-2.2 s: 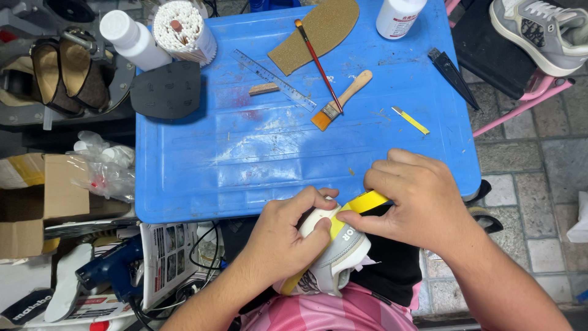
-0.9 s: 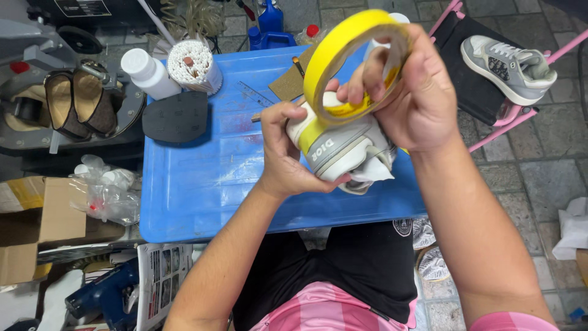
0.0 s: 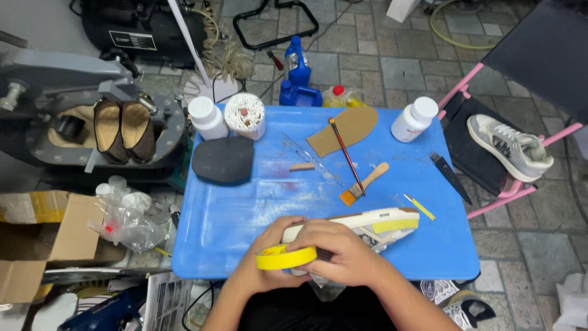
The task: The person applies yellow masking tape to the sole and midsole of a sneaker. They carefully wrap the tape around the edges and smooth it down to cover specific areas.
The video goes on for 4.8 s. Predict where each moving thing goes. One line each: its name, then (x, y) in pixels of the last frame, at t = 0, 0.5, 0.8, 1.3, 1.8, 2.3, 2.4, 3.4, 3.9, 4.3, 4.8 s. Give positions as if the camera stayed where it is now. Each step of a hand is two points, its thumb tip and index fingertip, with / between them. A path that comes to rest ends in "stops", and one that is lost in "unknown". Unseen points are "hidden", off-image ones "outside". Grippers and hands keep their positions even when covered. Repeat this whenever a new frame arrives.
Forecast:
white and grey Dior sneaker: (354, 235) (357, 219) (359, 217) (378, 229) (379, 227) (376, 232) (373, 232) (371, 227) (377, 231) stops
roll of yellow masking tape: (286, 257) (345, 206) (367, 217) (415, 240) (415, 239) (413, 239) (404, 237) (381, 244) (385, 255) (395, 240) (403, 242)
left hand: (309, 276)/(304, 224) (326, 233)/(329, 180) (343, 239)/(328, 188) (365, 255)/(344, 196) (359, 252)/(341, 192) (354, 255)/(340, 199) (345, 248)/(335, 199) (334, 239)/(326, 199) (346, 259)/(336, 208) (350, 260)/(336, 208) (352, 262)/(338, 208)
right hand: (303, 264)/(295, 246) (361, 214)/(362, 208) (385, 218)/(379, 214) (441, 248)/(435, 237) (441, 247)/(435, 235) (437, 243)/(427, 232) (423, 241)/(415, 232) (420, 279)/(391, 253) (397, 295)/(388, 273) (400, 270)/(396, 250) (404, 266)/(402, 242)

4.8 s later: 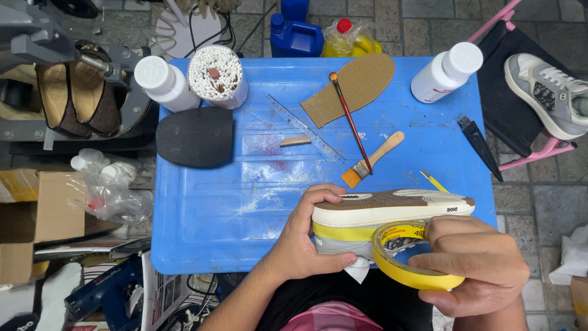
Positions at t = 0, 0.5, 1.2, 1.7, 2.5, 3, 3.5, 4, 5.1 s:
white and grey Dior sneaker: (388, 224) (392, 225) (389, 221) (394, 219) (391, 217) (392, 214) stops
roll of yellow masking tape: (418, 255) (420, 256) (410, 250) (409, 255) (414, 237) (414, 229) (408, 226) (408, 224) (444, 224)
left hand: (352, 261)/(339, 198) (352, 259)/(345, 201) (342, 231)/(335, 201) (341, 227)/(337, 199) (338, 220)/(339, 196) (335, 217)/(340, 191) (337, 213)/(338, 189) (337, 214)/(341, 189) (346, 217)/(353, 189)
right hand: (418, 287)/(417, 254) (412, 287)/(417, 254) (399, 279)/(404, 249) (443, 298)/(416, 253) (429, 277)/(416, 244) (461, 266)/(430, 215) (432, 249)/(434, 221) (429, 250)/(431, 222) (444, 251)/(443, 211)

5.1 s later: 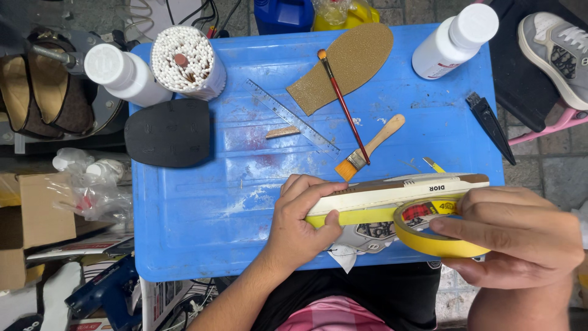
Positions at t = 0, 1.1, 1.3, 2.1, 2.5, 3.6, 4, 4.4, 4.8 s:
white and grey Dior sneaker: (388, 208) (398, 218) (400, 222) (400, 222) (397, 222) (402, 221) (406, 222) stops
roll of yellow masking tape: (442, 227) (459, 260) (460, 264) (466, 273) (465, 272) (477, 265) (481, 266) (481, 267) (484, 271)
left hand: (336, 215)/(342, 185) (359, 252)/(359, 211) (362, 251)/(362, 214) (359, 247)/(360, 225) (355, 239)/(356, 213) (373, 242)/(376, 211) (380, 244)/(380, 213) (378, 246)/(381, 220) (382, 251)/(383, 224)
right hand: (442, 258)/(441, 212) (450, 292)/(457, 264) (446, 289)/(459, 267) (449, 294)/(468, 272) (447, 289)/(463, 267) (459, 282)/(476, 259) (461, 285)/(481, 263) (462, 283)/(481, 262) (460, 287)/(480, 267)

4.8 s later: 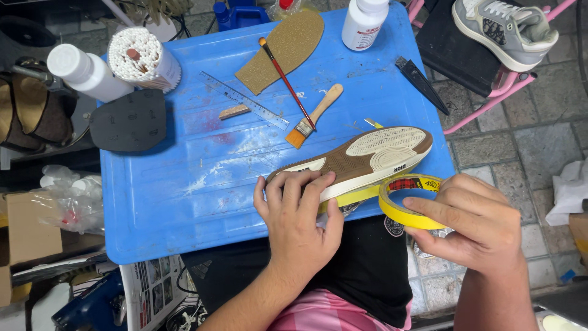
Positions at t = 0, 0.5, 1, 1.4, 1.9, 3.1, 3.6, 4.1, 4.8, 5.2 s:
white and grey Dior sneaker: (352, 172) (352, 170) (350, 171) (349, 171) (348, 171) (348, 172) (345, 174) (326, 177) stops
roll of yellow masking tape: (417, 201) (410, 203) (408, 207) (409, 206) (412, 207) (414, 196) (408, 186) (380, 199) (381, 201) (383, 209)
left hand: (333, 204)/(329, 177) (334, 197)/(324, 175) (334, 195)/(322, 173) (334, 195)/(321, 172) (333, 195)/(321, 173) (333, 187)/(318, 169) (348, 201)/(323, 153) (290, 189)/(300, 153) (304, 187)/(300, 165) (318, 182)/(330, 147)
right hand: (402, 222)/(411, 196) (395, 235)/(388, 204) (385, 255)/(359, 208) (373, 248)/(347, 199) (371, 244)/(353, 193) (375, 229)/(350, 180) (371, 213)/(344, 179) (342, 219)/(332, 185) (343, 219)/(333, 182) (365, 261)/(342, 226)

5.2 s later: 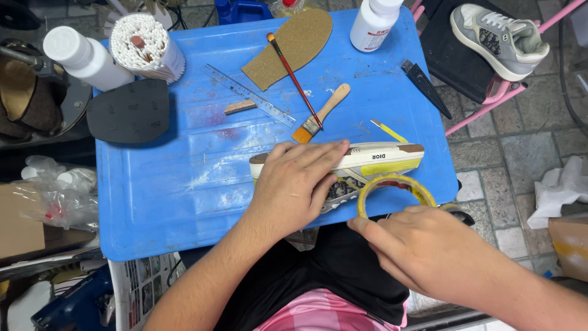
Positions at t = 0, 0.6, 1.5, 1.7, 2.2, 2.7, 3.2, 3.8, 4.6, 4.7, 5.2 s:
roll of yellow masking tape: (397, 205) (423, 199) (435, 202) (437, 200) (434, 192) (440, 194) (443, 191) (443, 188) (444, 188) (444, 188) (440, 184)
left hand: (332, 177)/(346, 142) (339, 182)/(349, 151) (340, 178)/(348, 150) (340, 178)/(349, 149) (342, 179)/(346, 152) (343, 194)/(348, 149) (344, 186)/(347, 146) (342, 178)/(349, 148) (343, 177)/(347, 151) (343, 178)/(348, 151) (348, 174)/(346, 153)
right hand: (379, 257)/(356, 221) (381, 235)/(363, 181) (394, 230)/(360, 181) (387, 224)/(361, 180) (386, 223)/(361, 180) (388, 227)/(366, 181) (389, 224)/(367, 180) (392, 217)/(367, 177) (391, 227)/(363, 182) (390, 224)/(363, 179) (395, 215)/(364, 176)

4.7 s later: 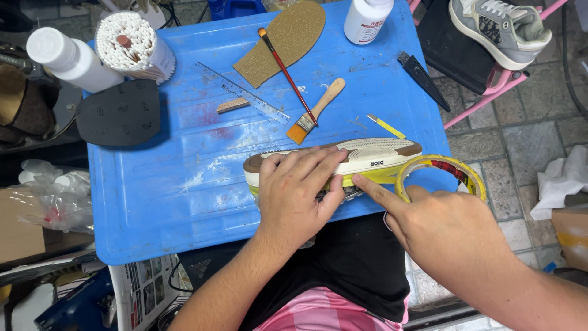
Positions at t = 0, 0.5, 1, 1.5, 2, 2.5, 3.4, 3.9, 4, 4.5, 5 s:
roll of yellow masking tape: (441, 187) (438, 182) (439, 180) (438, 177) (433, 183) (426, 182) (428, 190) (410, 84) (397, 80) (395, 85) (395, 85)
left hand: (338, 178)/(342, 151) (342, 174)/(340, 153) (354, 176)/(339, 156) (376, 171)/(381, 144) (379, 166)/(377, 151) (382, 167)/(378, 151) (371, 156)/(369, 136) (352, 194)/(347, 126) (348, 189)/(335, 129) (336, 164)/(333, 133) (307, 170)/(309, 140)
right hand: (387, 224)/(358, 178) (391, 214)/(359, 175) (394, 216)/(377, 180) (398, 206)/(392, 171) (387, 187)/(397, 172) (388, 169)/(396, 165) (407, 194)/(421, 189) (408, 111)/(418, 91) (397, 108)/(397, 90) (391, 118)/(386, 103) (340, 157)/(364, 138)

